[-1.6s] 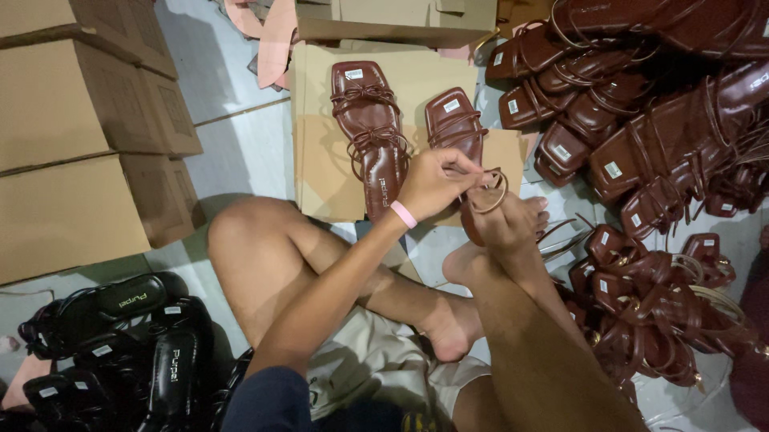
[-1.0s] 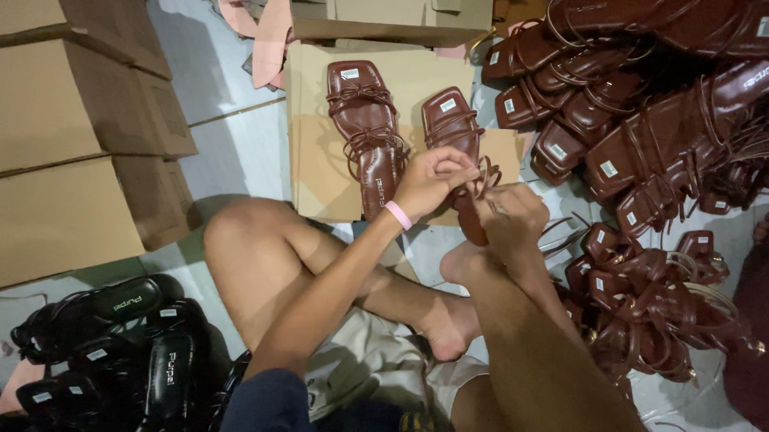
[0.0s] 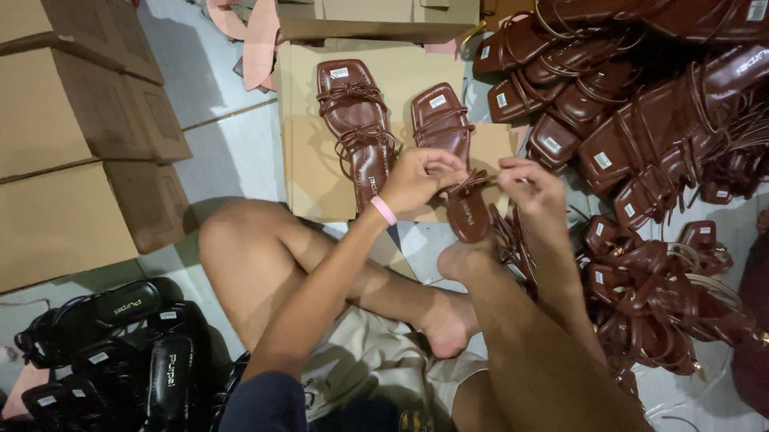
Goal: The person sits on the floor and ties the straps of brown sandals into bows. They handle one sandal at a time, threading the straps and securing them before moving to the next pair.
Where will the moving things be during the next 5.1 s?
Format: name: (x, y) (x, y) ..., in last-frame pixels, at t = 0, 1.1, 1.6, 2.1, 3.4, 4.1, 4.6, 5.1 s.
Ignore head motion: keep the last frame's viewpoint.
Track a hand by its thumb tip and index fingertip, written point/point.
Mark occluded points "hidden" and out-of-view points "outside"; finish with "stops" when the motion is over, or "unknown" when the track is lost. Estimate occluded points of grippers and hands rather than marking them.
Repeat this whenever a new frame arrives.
brown strappy sandal: (449, 162) (440, 161) (439, 161) (439, 166) (436, 167) stops
left hand: (463, 177)/(464, 174) (454, 172)/(454, 170) (444, 164)/(445, 167) (455, 195)/(449, 155) (459, 189)/(460, 164) (440, 198)/(461, 174) (452, 194)/(452, 175) (450, 188)/(453, 173)
right hand: (503, 179)/(501, 177) (496, 199)/(487, 180) (492, 203)/(483, 196) (485, 202)/(475, 199) (512, 183)/(502, 178) (495, 195)/(491, 190) (465, 196)/(466, 174) (463, 208)/(457, 180)

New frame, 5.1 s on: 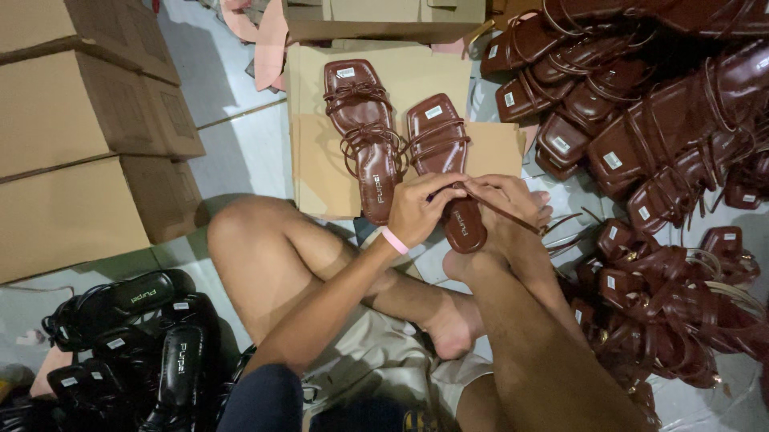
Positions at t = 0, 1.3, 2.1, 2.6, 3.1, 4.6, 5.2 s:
left hand: (460, 190)/(463, 175) (464, 195)/(466, 184) (469, 205)/(471, 188) (467, 205)/(469, 186) (462, 199)/(462, 175) (462, 220)/(471, 211) (454, 212)/(467, 204)
right hand: (473, 211)/(468, 183) (490, 200)/(493, 191) (488, 200)/(487, 197) (486, 198)/(490, 187) (488, 194)/(490, 178) (471, 199)/(476, 179) (469, 203)/(472, 184)

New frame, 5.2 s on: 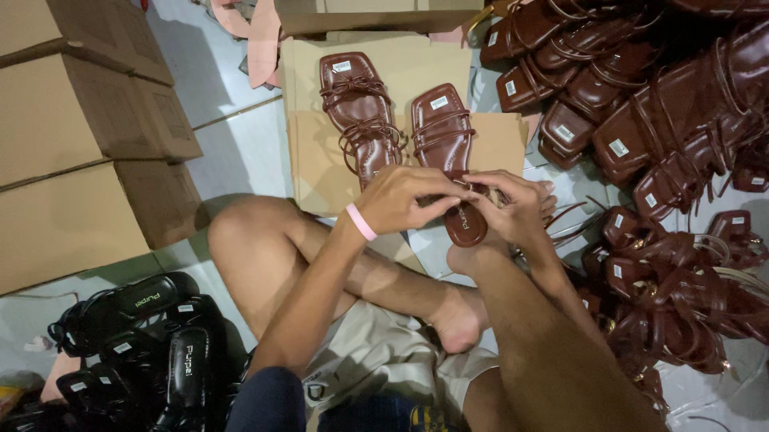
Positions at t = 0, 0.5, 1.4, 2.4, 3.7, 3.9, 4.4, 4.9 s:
left hand: (453, 205)/(467, 197) (447, 203)/(452, 189) (452, 201)/(461, 190) (455, 183)/(453, 178) (458, 176)/(445, 152) (462, 183)/(461, 168) (456, 189)/(461, 162) (436, 203)/(487, 184)

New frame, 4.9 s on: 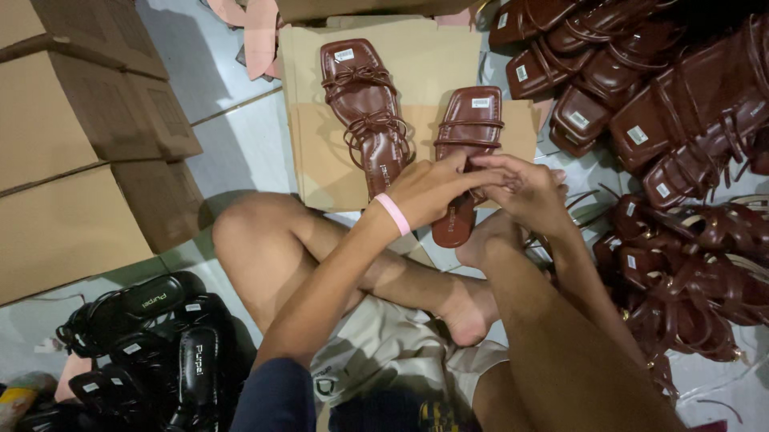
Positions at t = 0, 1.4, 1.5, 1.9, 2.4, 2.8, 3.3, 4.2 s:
left hand: (442, 197)/(494, 177) (448, 193)/(460, 181) (443, 188)/(455, 180) (455, 180)/(458, 176) (456, 177)/(454, 170) (462, 186)/(462, 178) (465, 194)/(463, 185) (452, 198)/(485, 182)
right hand: (482, 191)/(476, 159) (490, 199)/(485, 176) (483, 205)/(480, 177) (475, 193)/(475, 171) (472, 191)/(474, 168) (476, 194)/(475, 174) (478, 198)/(474, 179) (486, 207)/(479, 151)

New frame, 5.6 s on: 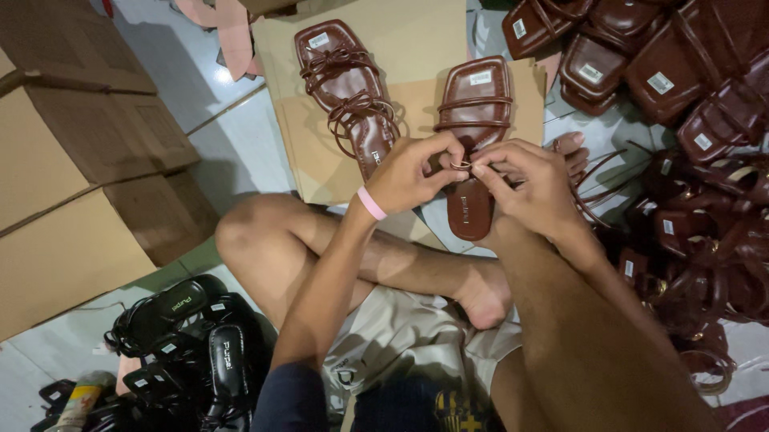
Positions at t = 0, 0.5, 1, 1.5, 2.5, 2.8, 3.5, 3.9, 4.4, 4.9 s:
brown strappy sandal: (472, 148) (462, 153) stops
left hand: (464, 176)/(457, 162) (455, 173)/(451, 171) (446, 171)/(439, 174) (452, 179)/(446, 178) (455, 170)/(458, 164) (457, 173)/(458, 159) (458, 170)/(461, 157) (461, 168)/(468, 160) (466, 170)/(464, 159) (467, 172)/(466, 165)
right hand: (479, 170)/(480, 160) (480, 170)/(478, 165) (475, 177)/(471, 167) (478, 190)/(483, 175) (487, 176)/(486, 151) (491, 174)/(489, 147) (492, 181)/(495, 153) (476, 177)/(479, 150) (483, 177)/(483, 154) (489, 172)/(490, 167)

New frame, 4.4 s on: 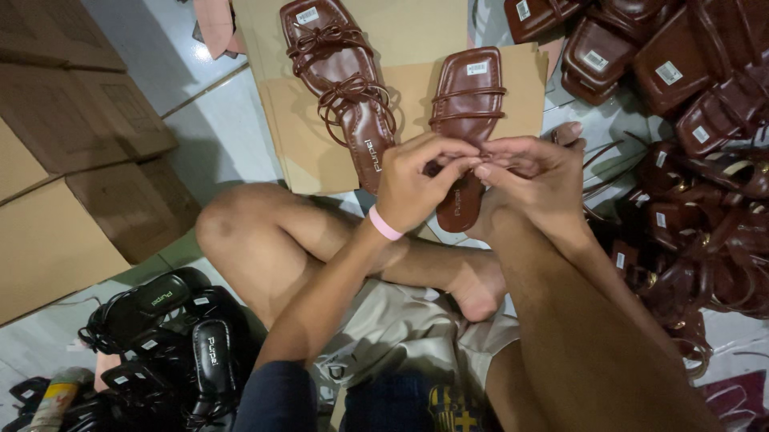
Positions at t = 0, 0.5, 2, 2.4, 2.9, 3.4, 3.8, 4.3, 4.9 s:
brown strappy sandal: (464, 138) (464, 138) (466, 138) (466, 138) (472, 136) (475, 146) (478, 146) (477, 150) (477, 156)
left hand: (470, 161)/(468, 149) (472, 163)/(471, 156) (456, 164)/(460, 151) (464, 166)/(465, 157) (465, 160)/(474, 150) (479, 175)/(475, 163) (462, 176)/(474, 168) (467, 171)/(473, 166) (463, 170)/(466, 149)
right hand: (487, 168)/(488, 143) (493, 163)/(494, 157) (483, 173)/(485, 154) (477, 174)/(483, 151) (493, 166)/(487, 154) (502, 167)/(496, 158) (491, 173)/(485, 161) stops

